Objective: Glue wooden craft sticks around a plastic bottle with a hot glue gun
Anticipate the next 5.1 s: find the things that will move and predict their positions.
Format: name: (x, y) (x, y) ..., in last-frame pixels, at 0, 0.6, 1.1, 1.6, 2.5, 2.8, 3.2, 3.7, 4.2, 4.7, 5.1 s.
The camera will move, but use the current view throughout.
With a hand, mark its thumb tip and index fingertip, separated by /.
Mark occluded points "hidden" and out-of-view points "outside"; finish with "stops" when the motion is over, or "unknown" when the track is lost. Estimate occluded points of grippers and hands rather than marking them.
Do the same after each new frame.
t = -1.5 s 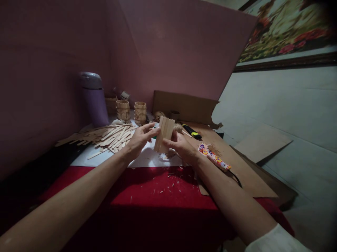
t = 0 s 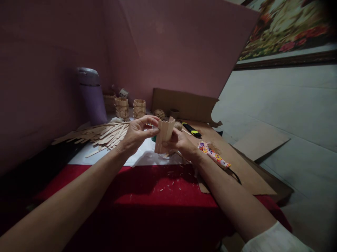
cut plastic bottle covered with craft sticks: (165, 136) (164, 132) (167, 129) (166, 130) (162, 127) (157, 131) (154, 128) (152, 126) (151, 127) (150, 131) (150, 131)
floral-patterned hot glue gun: (212, 155) (212, 155) (212, 155) (212, 155) (212, 155) (212, 155) (212, 155) (212, 155) (206, 149) (199, 130) (182, 128)
left hand: (163, 130)/(159, 128) (159, 123)/(153, 119) (162, 131)/(159, 125) (166, 137)/(163, 124) (161, 133)/(161, 122) (164, 134)/(163, 127) (160, 127)/(162, 125) (156, 125)/(158, 124) (153, 119)/(155, 120) (148, 116)/(155, 123) (149, 119)/(155, 124)
right hand: (161, 145)/(158, 127) (163, 137)/(160, 128) (166, 131)/(161, 127) (167, 128)/(161, 129) (169, 125)/(165, 123) (163, 131)/(162, 126) (167, 130)/(161, 127) (205, 129)/(201, 133) (208, 149)/(207, 154) (193, 139)/(191, 142) (179, 134)/(176, 144)

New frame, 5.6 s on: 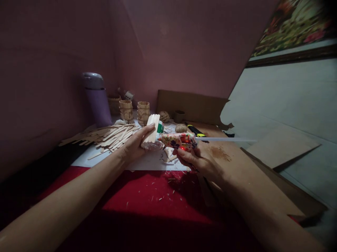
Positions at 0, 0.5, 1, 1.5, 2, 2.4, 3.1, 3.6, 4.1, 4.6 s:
floral-patterned hot glue gun: (182, 142) (179, 144) (179, 144) (180, 144) (180, 144) (180, 143) (182, 141) (184, 139) (186, 137) (188, 134)
left hand: (156, 126)/(161, 129) (156, 126)/(162, 129) (156, 128)/(162, 128) (156, 127)/(161, 129) (157, 128)/(163, 130) (157, 129)/(163, 131) (158, 129)/(165, 131) (159, 130)/(163, 133) stops
right hand: (177, 149)/(184, 159) (174, 152)/(183, 162) (174, 153)/(182, 160) (174, 152)/(180, 158) (175, 152)/(187, 160) (176, 150)/(187, 160) (177, 148)/(186, 158) (178, 146)/(187, 157) (181, 143)/(187, 156) (182, 140)/(187, 154)

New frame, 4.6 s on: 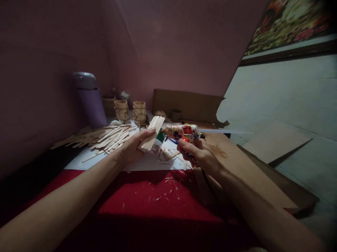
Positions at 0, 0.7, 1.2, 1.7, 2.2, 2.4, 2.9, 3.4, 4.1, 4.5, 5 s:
cut plastic bottle covered with craft sticks: (153, 135) (154, 135) (155, 135) (155, 135) (155, 135) (155, 135) (155, 136) (155, 136) (155, 136) (150, 134) (148, 130)
floral-patterned hot glue gun: (183, 133) (186, 131) (188, 130) (188, 129) (189, 129) (189, 130) (189, 130) (189, 130) (193, 128) (209, 128) (207, 156)
left hand: (156, 130)/(161, 134) (156, 131)/(162, 136) (157, 131)/(162, 136) (156, 131)/(162, 136) (156, 131)/(162, 136) (156, 131)/(162, 136) (156, 131)/(163, 136) (156, 131)/(164, 137) (156, 131)/(163, 136) (151, 127)/(156, 128) (148, 123)/(153, 123)
right hand: (178, 139)/(183, 153) (180, 137)/(185, 152) (181, 135)/(182, 149) (182, 134)/(180, 147) (182, 135)/(180, 147) (183, 134)/(180, 147) (183, 135)/(180, 147) (182, 135)/(180, 147) (187, 133)/(179, 143) (207, 135)/(206, 146) (208, 152)/(201, 149)

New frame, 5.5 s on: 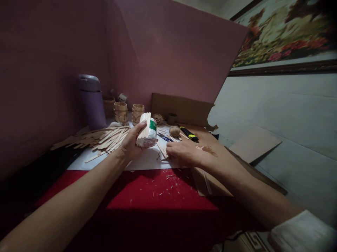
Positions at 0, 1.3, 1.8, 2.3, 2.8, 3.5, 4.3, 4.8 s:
cut plastic bottle covered with craft sticks: (147, 131) (151, 133) (157, 138) (159, 140) (160, 141) (161, 141) (154, 133) (153, 132)
short wooden craft stick: hidden (174, 139) (167, 139) (165, 143) (164, 143) (165, 142) (159, 131) (157, 131)
left hand: (146, 123)/(151, 124) (153, 127)/(158, 127) (161, 133)/(167, 136) (161, 136)/(167, 140) (164, 138)/(169, 139) (169, 142)/(167, 136) (159, 129)/(161, 128) (160, 130)/(159, 128)
right hand: (172, 157)/(170, 158) (171, 130)/(171, 124) (169, 124)/(171, 124) (169, 127)/(170, 126) (168, 127)/(169, 126) (167, 126)/(168, 126) (166, 137)/(159, 136) (165, 139)/(156, 135)

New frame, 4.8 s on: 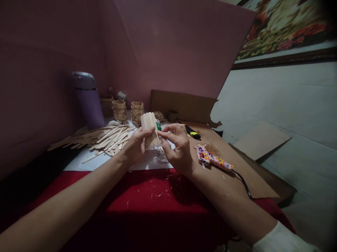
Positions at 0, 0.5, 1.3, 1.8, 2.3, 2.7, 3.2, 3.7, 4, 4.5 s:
cut plastic bottle covered with craft sticks: (151, 130) (148, 130) (146, 131) (148, 137) (148, 137) (148, 136) (148, 137) (148, 137) (148, 136) (145, 134)
left hand: (157, 128)/(157, 126) (155, 128)/(155, 127) (154, 135)/(146, 120) (158, 141)/(149, 124) (153, 132)/(141, 117) (156, 142)/(144, 121) (156, 143)/(145, 128) (156, 143)/(147, 129) (156, 142)/(147, 129) (155, 139)/(145, 126)
right hand: (163, 138)/(154, 134) (157, 141)/(153, 136) (167, 131)/(165, 135) (165, 134)/(163, 137) (164, 133)/(156, 123) (163, 134)/(154, 124) (163, 134)/(154, 126) (164, 134)/(153, 126) (164, 134)/(154, 127) (165, 132)/(162, 123)

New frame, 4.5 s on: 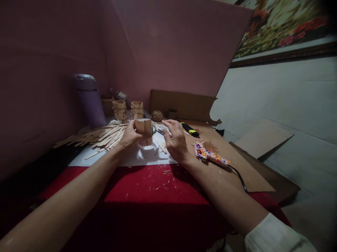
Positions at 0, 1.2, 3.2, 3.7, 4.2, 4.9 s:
left hand: (154, 136)/(144, 124) (154, 141)/(146, 127) (148, 135)/(138, 115) (148, 137)/(140, 117) (148, 137)/(143, 124) (148, 137)/(145, 122)
right hand: (163, 129)/(160, 121) (164, 130)/(161, 124) (163, 132)/(159, 128) stops

